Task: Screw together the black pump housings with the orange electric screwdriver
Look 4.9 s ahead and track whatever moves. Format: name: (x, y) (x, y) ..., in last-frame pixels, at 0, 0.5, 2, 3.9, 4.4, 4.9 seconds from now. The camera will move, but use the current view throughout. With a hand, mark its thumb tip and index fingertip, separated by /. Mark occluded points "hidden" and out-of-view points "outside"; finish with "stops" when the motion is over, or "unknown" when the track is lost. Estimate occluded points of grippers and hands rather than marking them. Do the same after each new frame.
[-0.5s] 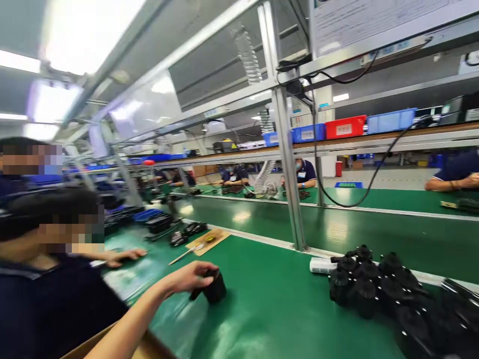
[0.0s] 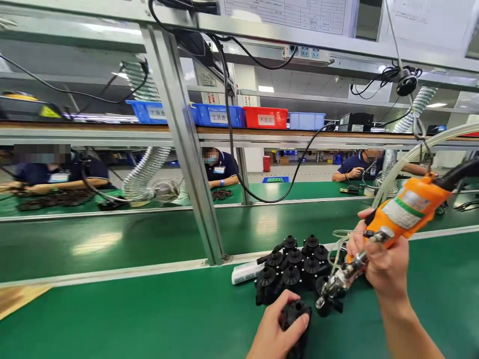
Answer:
orange electric screwdriver: (397, 219) hidden (399, 219) hidden (350, 219) (332, 225)
black pump housing: (295, 324) (296, 323) (309, 328) (297, 321) stops
left hand: (307, 320)/(302, 309) (311, 317)/(304, 308) outside/(311, 302) (303, 333)/(304, 304) stops

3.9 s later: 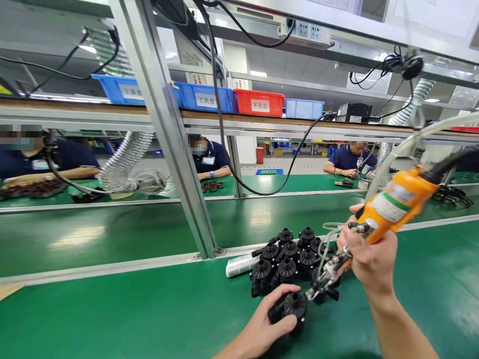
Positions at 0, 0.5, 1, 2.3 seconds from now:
orange electric screwdriver: hidden (349, 213) (330, 218) (343, 220)
black pump housing: (291, 311) (291, 313) (292, 311) (300, 321)
left hand: (297, 322)/(298, 294) (295, 322)/(296, 295) (295, 322)/(295, 296) (312, 347)/(309, 301)

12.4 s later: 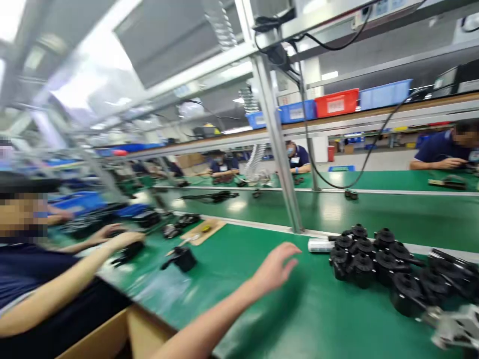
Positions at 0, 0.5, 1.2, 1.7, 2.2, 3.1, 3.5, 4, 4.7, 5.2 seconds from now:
orange electric screwdriver: hidden hidden outside (455, 208) (410, 210) (448, 211) (418, 212) (412, 213) (401, 218) (474, 211)
black pump housing: (184, 259) (199, 267) (355, 291) (352, 286) (352, 286) (358, 297) (356, 293) (350, 292) (359, 304) (368, 296)
left hand: (294, 265)/(299, 258) (214, 260)/(213, 256) (365, 300)/(364, 279) (367, 302)/(368, 283) (368, 302)/(370, 285) (377, 354)/(378, 290) (378, 353)/(381, 291) (377, 353)/(380, 291) (373, 344)/(369, 292) (362, 298)/(363, 283)

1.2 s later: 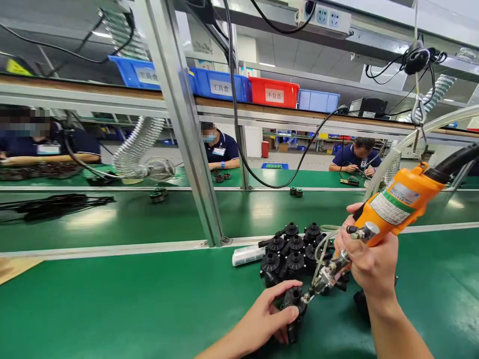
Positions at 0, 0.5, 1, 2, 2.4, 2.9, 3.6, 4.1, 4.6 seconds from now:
orange electric screwdriver: (385, 212) (371, 210) (342, 214) (370, 213) (349, 216) (346, 217) (336, 222) (380, 210) (342, 213)
black pump housing: (293, 309) (289, 306) (289, 307) (298, 321) (296, 320) (290, 322) (299, 329) (308, 318) (308, 305)
left hand: (300, 310)/(299, 285) (302, 312)/(302, 288) (303, 311)/(304, 290) outside/(311, 292) outside/(313, 293) outside/(313, 293) (307, 355)/(303, 297) (297, 309)/(298, 290) (298, 310)/(293, 289)
right hand: (334, 235)/(350, 211) (326, 234)/(342, 212) (305, 237)/(320, 225) (325, 243)/(336, 218) (301, 249)/(319, 221) (298, 258)/(318, 223) (301, 246)/(318, 225) (340, 226)/(350, 211) (304, 237)/(323, 224)

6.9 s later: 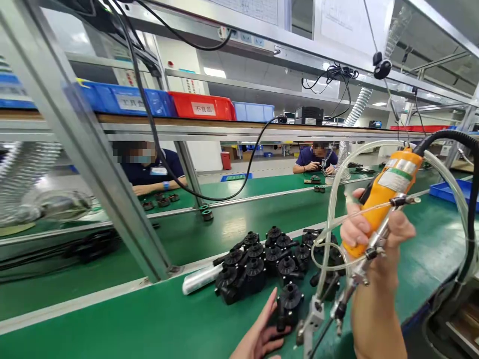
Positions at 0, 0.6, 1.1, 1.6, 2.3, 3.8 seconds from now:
orange electric screwdriver: (382, 204) (347, 208) (323, 211) (299, 208) (302, 207) (288, 215)
black pump housing: hidden hidden outside (259, 319) (258, 317) (267, 325)

